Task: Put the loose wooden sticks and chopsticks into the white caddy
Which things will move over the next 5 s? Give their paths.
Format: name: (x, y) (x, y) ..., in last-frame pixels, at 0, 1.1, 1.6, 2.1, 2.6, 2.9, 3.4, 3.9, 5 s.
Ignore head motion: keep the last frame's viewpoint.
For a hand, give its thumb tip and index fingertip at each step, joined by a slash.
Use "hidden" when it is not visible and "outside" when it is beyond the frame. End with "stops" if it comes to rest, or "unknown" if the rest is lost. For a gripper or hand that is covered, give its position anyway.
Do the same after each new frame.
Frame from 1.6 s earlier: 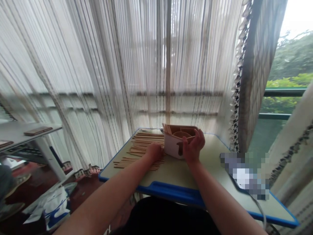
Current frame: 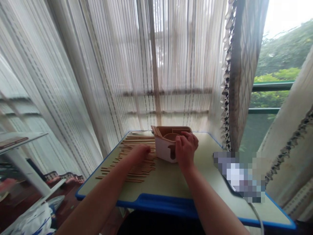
thin wooden stick: hidden (148, 138) (144, 130) (144, 128) (146, 125) (146, 128) (146, 124) (150, 121) (159, 131)
left hand: (147, 153)/(149, 154) (145, 141)/(149, 137) (138, 135)/(137, 133) (132, 133)/(132, 134) (134, 134)/(135, 135) (137, 134)/(138, 136) (133, 132)/(133, 133) (140, 134)/(141, 137) (134, 134)/(138, 138)
right hand: (179, 137)/(176, 140) (179, 138)/(176, 140) (179, 138)/(176, 140) (179, 138)/(176, 140) (171, 126)/(172, 124) (154, 113)/(152, 113) (157, 115)/(155, 114) (160, 107)/(158, 105) (159, 121)/(156, 121)

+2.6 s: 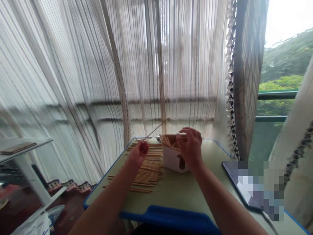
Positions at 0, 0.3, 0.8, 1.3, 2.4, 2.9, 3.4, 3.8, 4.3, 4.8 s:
thin wooden stick: (153, 132) (154, 135) (153, 131) (158, 129) (167, 138) (167, 137) (168, 136) (168, 135) hidden hidden
left hand: (141, 141)/(142, 142) (144, 141)/(145, 143) (139, 139)/(140, 140) (147, 141)/(148, 144) (141, 141)/(145, 145) (155, 157)/(156, 154) (155, 157)/(157, 157) (156, 157)/(157, 158) (156, 160)/(156, 162) (155, 162)/(157, 161)
right hand: (179, 134)/(180, 132) (163, 121)/(161, 121) (164, 122)/(163, 122) (169, 115)/(166, 113) (167, 129)/(164, 129) (168, 130)/(164, 130) (166, 132)/(160, 133) (169, 124)/(168, 127) (165, 134)/(162, 137) (171, 130)/(166, 132)

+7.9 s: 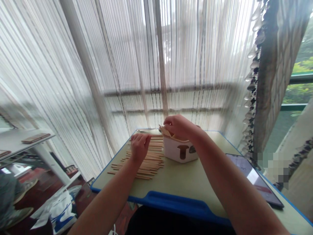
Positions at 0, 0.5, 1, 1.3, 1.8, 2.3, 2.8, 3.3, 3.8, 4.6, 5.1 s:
thin wooden stick: (152, 135) (151, 134) (151, 132) (150, 131) (155, 126) (155, 124) (167, 119) (191, 113) (181, 118) (173, 130) (172, 131)
left hand: (150, 137)/(150, 137) (147, 137)/(148, 137) (142, 136)/(144, 134) (136, 132)/(136, 131) (140, 133)/(140, 134) (141, 132)/(141, 134) (152, 135)/(152, 136) (153, 135)/(153, 138) (153, 136)/(154, 139) (160, 150)/(160, 150) (161, 151)/(160, 153)
right hand: (167, 125)/(165, 127) (170, 125)/(167, 127) (174, 123)/(171, 125) (175, 123)/(172, 124) (172, 122)/(168, 116) (170, 117)/(168, 117) (185, 103)/(182, 99) (222, 94)/(224, 78) (190, 103)/(185, 98) (173, 121)/(169, 120) (172, 121)/(168, 121)

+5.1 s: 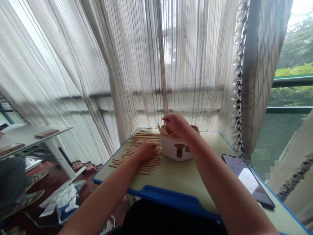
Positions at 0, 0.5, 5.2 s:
left hand: (156, 148)/(156, 149) (156, 148)/(156, 150) (138, 140)/(138, 138)
right hand: (165, 120)/(161, 120) (167, 114)/(164, 115) (198, 142)/(200, 139)

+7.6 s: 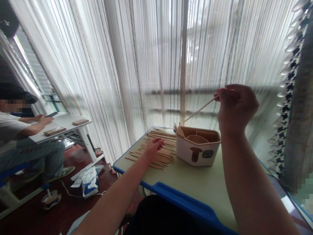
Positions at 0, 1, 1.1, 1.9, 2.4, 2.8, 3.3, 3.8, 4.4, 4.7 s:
thin wooden stick: (201, 109) (178, 129) hidden hidden hidden hidden hidden hidden hidden hidden
thin wooden stick: hidden hidden hidden hidden hidden hidden hidden (163, 136) (159, 123) (166, 125)
left hand: (164, 141)/(164, 141) (165, 148)/(166, 148) (165, 148)/(166, 148) (166, 149)/(166, 149) (164, 153)/(167, 152) (165, 153)/(167, 152) (166, 148)/(172, 145) (160, 141)/(161, 141) (148, 132)/(149, 133) (153, 132)/(153, 134)
right hand: (224, 91)/(225, 85) (177, 122)/(175, 121) (175, 132)/(173, 118) (169, 122)/(173, 126) (176, 120)/(177, 113) (190, 109)/(192, 103) (193, 108)/(193, 102) (190, 111)/(190, 108) (182, 116)/(182, 114) (177, 118)/(176, 116)

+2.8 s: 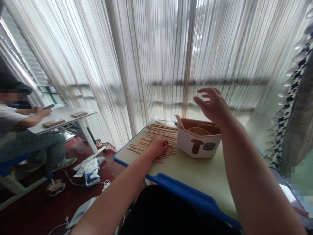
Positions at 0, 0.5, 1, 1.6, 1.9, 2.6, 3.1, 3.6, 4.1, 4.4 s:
thin wooden stick: hidden hidden (165, 129) (160, 116) (168, 117) (199, 99) (198, 110) (183, 122) hidden hidden
left hand: (166, 145)/(168, 145) (167, 141)/(174, 138) (162, 134)/(163, 134) (149, 124)/(151, 126) (154, 125)/(154, 126) (153, 128)/(156, 130) (167, 140)/(168, 138) (168, 144)/(167, 147) (167, 143)/(169, 144) (166, 143)/(168, 143)
right hand: (196, 99)/(197, 93) (199, 98)/(199, 92) (195, 102)/(195, 99) (186, 108)/(186, 106) (180, 110)/(179, 107) (232, 85)/(234, 81) (217, 90)/(219, 86) (185, 114)/(181, 115) (187, 112)/(184, 110) (188, 111)/(188, 100)

